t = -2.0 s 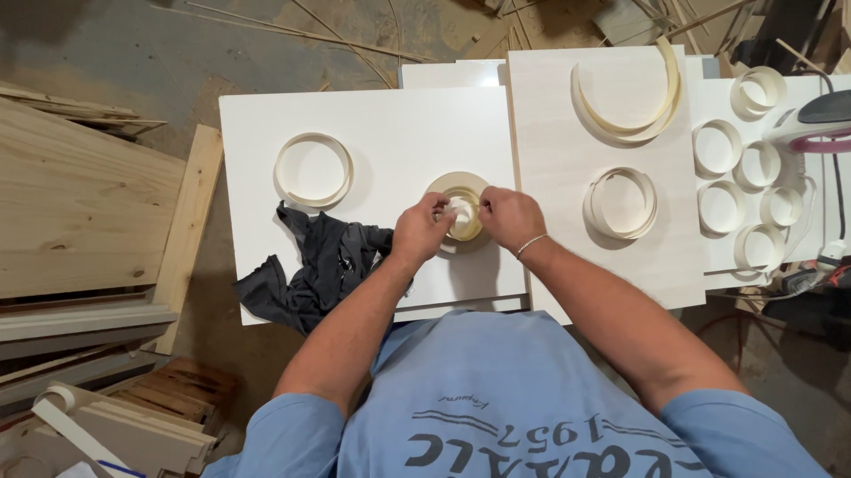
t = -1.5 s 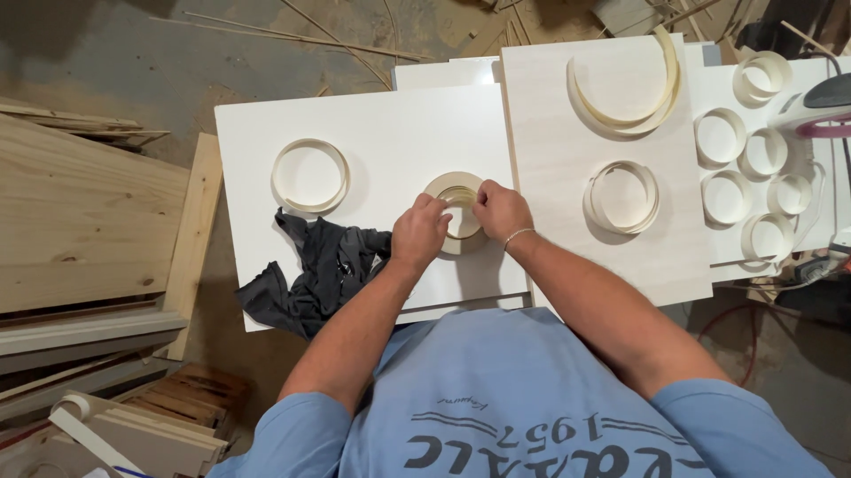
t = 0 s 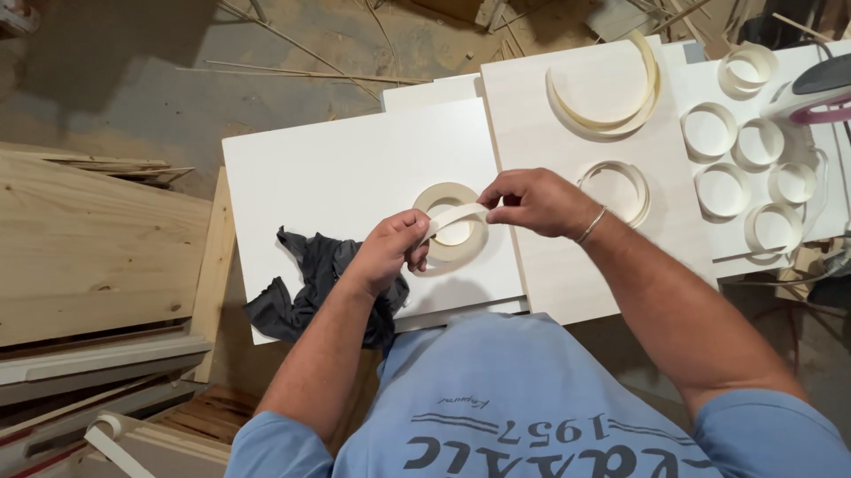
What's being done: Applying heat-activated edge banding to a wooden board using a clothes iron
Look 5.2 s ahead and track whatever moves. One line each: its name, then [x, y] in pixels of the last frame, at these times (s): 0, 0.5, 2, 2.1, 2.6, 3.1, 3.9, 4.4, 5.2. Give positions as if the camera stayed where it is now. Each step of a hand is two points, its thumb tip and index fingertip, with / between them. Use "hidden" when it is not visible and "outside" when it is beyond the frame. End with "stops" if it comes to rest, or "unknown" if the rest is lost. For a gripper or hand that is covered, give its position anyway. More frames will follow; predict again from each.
thick beige roll of edge banding: [448, 226] [448, 226] [448, 226] [448, 226] [448, 226] [448, 226] [448, 221] [325, 155] [269, 173]
cream edge banding strip: [452, 215] [512, 211] [485, 243] [484, 238] [466, 234] [447, 222] hidden hidden hidden
left hand: [427, 223]/[428, 237] [443, 235]/[436, 254] [453, 216]/[467, 234] [451, 212]/[466, 230] [455, 232]/[446, 232] [430, 221]/[423, 227] [470, 264]/[460, 230] [363, 184]/[343, 179] [346, 216]/[321, 201]
right hand: [489, 216]/[483, 204] [666, 160]/[665, 150] [501, 241]/[496, 222] [493, 242]/[492, 220] [479, 227]/[478, 222] [457, 211]/[463, 211] [486, 230]/[494, 231] [536, 286]/[539, 285] [599, 301]/[598, 292]

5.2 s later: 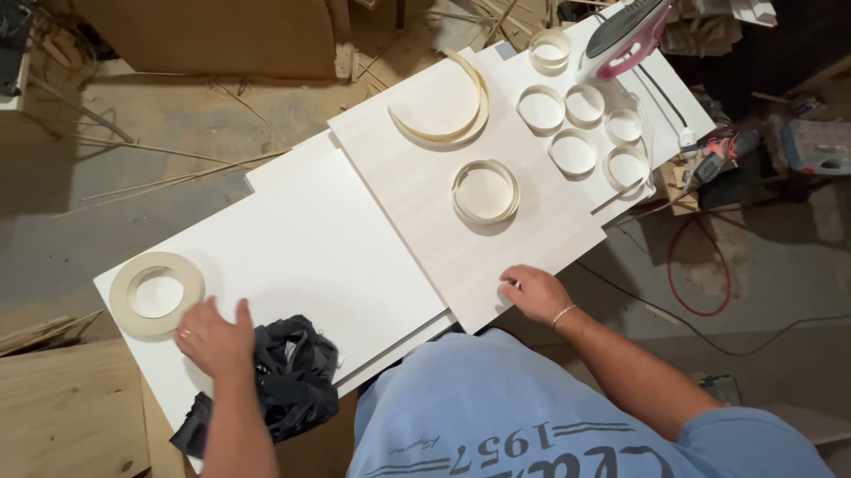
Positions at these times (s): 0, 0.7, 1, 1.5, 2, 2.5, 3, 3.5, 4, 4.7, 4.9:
loose cream edge banding coil: [485, 193] [485, 193] [486, 193] [493, 193] [464, 217] [290, 279] [238, 320] stops
curved open edge banding strips: [449, 133] [449, 133] [449, 133] [449, 133] [449, 133] [466, 122] [358, 212] [308, 241] [285, 260] stops
crumpled black rag: [290, 368] [290, 368] [290, 368] [290, 368] [290, 368] [290, 368] [247, 393] [248, 397] [243, 408] [336, 339] [291, 341]
large dark cloth with ragged edges: [273, 409] [273, 409] [273, 409] [273, 409] [273, 409] [273, 409] [212, 438] [201, 452] [195, 453] [353, 377] [345, 349]
left hand: [246, 305]/[213, 301] [484, 247]/[483, 214] [484, 220]/[482, 217] [483, 233]/[483, 220] [480, 248]/[477, 250] [325, 289]/[319, 285] [282, 367]/[235, 365] [277, 381]/[241, 367] [236, 396]/[203, 391] [290, 357]/[285, 349] [210, 377]/[220, 363]
right hand: [504, 289]/[502, 281] [498, 229]/[489, 213] [509, 218]/[500, 213] [517, 216]/[509, 213] [513, 212]/[505, 198] [476, 134]/[465, 116] [374, 204]/[382, 205] [317, 252]/[317, 256] [324, 288]/[303, 283] [383, 373]/[349, 361] [396, 327]/[387, 322]

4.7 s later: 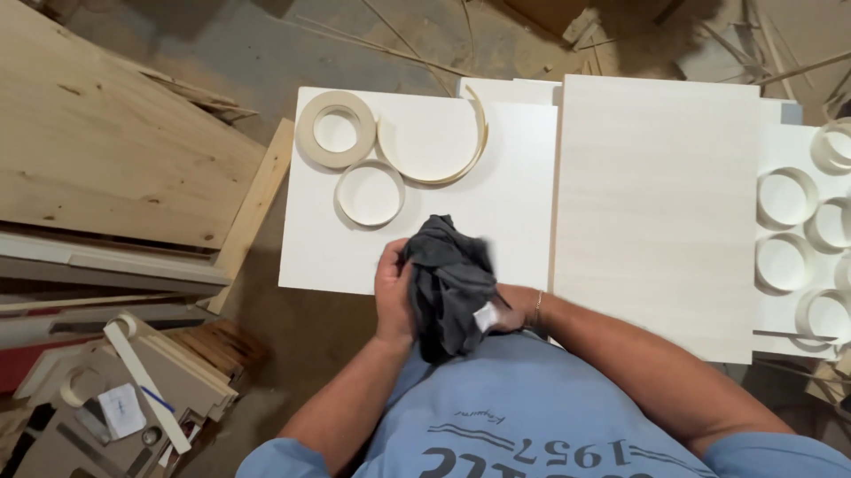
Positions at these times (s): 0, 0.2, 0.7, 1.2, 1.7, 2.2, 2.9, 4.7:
crumpled black rag: [441, 266] [412, 242] [457, 245] [472, 239] [490, 252] [490, 252] [490, 252] [497, 248]
large dark cloth with ragged edges: [455, 309] [474, 282] [535, 257] [815, 227] outside outside [682, 227] outside
left hand: [413, 256]/[413, 246] [358, 228]/[372, 223] [439, 253]/[432, 248] [479, 258]/[470, 219] [706, 289]/[711, 216] [691, 140]/[699, 132] [536, 251]/[521, 238] [501, 277]/[494, 239]
right hand: [469, 323]/[443, 291] [505, 296]/[498, 285] [588, 244]/[590, 237] outside outside unknown

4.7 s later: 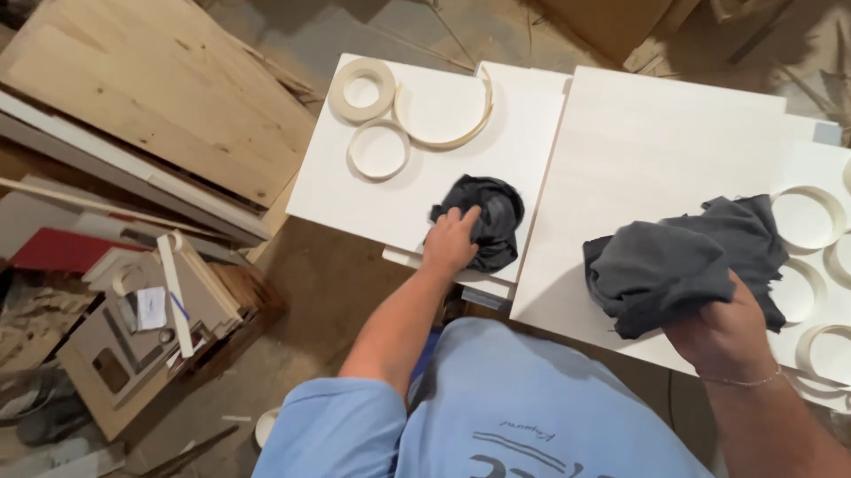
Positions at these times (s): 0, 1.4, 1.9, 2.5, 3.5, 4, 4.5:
crumpled black rag: [481, 222] [339, 195] stops
large dark cloth with ragged edges: [685, 266] [564, 298] [450, 191] [439, 194] stops
pale wood-grain board: [652, 212] [652, 212] [652, 212] [686, 221] [642, 239] stops
left hand: [476, 247]/[476, 209] [522, 267]/[549, 265] [437, 141]/[439, 146] [496, 294]/[489, 282] [519, 242]/[504, 236] [496, 264]/[488, 261] [524, 204]/[519, 209]
right hand: [623, 26]/outside [541, 330]/[512, 342] [678, 372]/[695, 368] [723, 361]/[733, 354] [710, 293]/[712, 292] [714, 336]/[706, 334] [690, 357]/[705, 362]

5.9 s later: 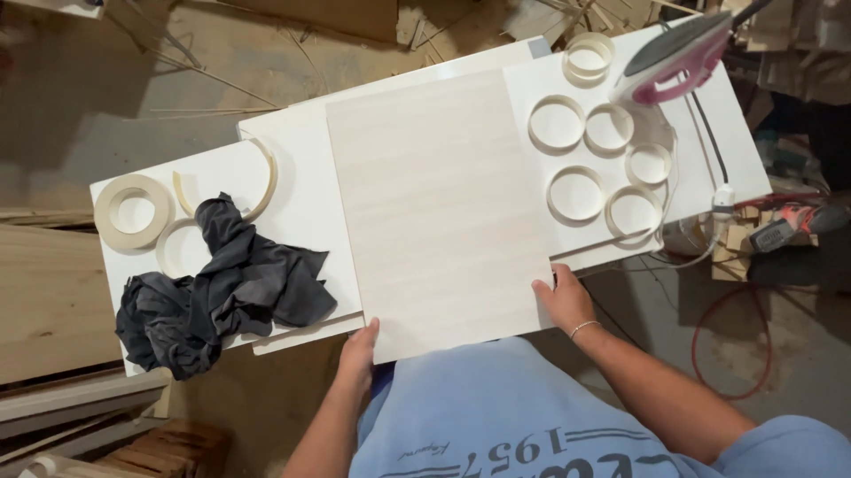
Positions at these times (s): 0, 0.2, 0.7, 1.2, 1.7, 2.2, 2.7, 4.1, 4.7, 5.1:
pale wood-grain board: [439, 212] [438, 218] [417, 209] [414, 171] [459, 158] [444, 180] [467, 194] [443, 163] [444, 129] [418, 153]
white edge banding strip: [576, 194] [576, 194] [576, 194] [576, 194] [576, 194] [576, 194] [576, 194] [583, 190] [486, 173] [507, 240]
left hand: [376, 320]/[385, 327] [384, 326]/[381, 333] [354, 337]/[351, 350] [363, 322]/[339, 351] [373, 320]/[337, 337] [343, 347]/[334, 334] [357, 350]/[340, 340] [362, 339]/[352, 272] [421, 198]/[389, 205] [398, 133]/[364, 136]
right hand: [537, 282]/[552, 271] [539, 302]/[549, 304] [520, 307]/[515, 316] [456, 335]/[447, 329] [450, 325]/[429, 273] [448, 184]/[436, 118] [381, 353]/[340, 322] [574, 224]/[577, 222] [496, 206]/[496, 187] [511, 265]/[509, 253]

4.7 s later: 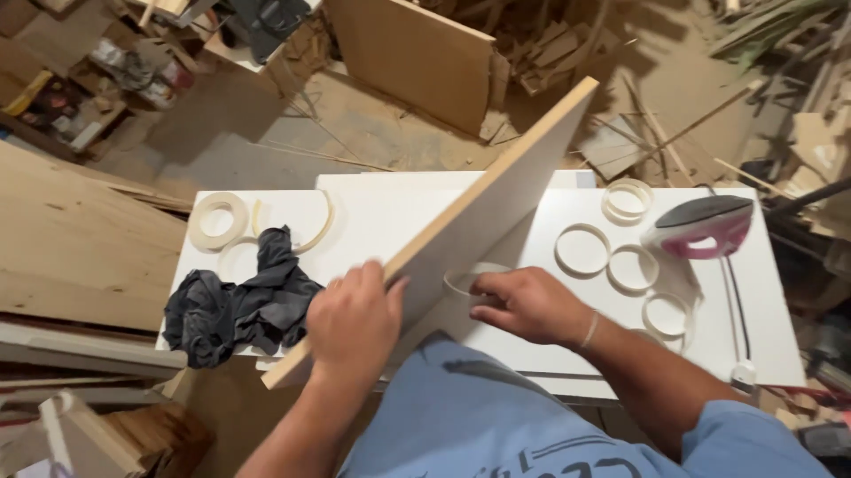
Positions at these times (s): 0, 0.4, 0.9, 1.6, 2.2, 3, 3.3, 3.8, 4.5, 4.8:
pale wood-grain board: [459, 232] [434, 254] [433, 295] [435, 310] [429, 311] [444, 311] [450, 307] [452, 292] [452, 305] [425, 301]
white edge banding strip: [475, 281] [488, 347] [536, 392] [498, 382] [445, 312] [514, 286] [505, 280] [501, 274] [481, 278] [456, 274]
left hand: [405, 288]/[376, 287] [404, 231]/[380, 225] [389, 289]/[364, 279] [413, 291]/[397, 279] [398, 306]/[386, 295] [328, 270]/[348, 259] [318, 265]/[325, 212] [336, 258]/[343, 235] [289, 283]/[275, 288] [265, 273]/[248, 287]
right hand: [470, 314]/[478, 297] [482, 370]/[487, 358] [529, 413]/[534, 401] [508, 409]/[510, 387] [484, 344]/[476, 308] [753, 280]/[748, 297] [699, 256]/[712, 266] [684, 255]/[710, 249] [681, 264]/[693, 263] [671, 264]/[681, 268]

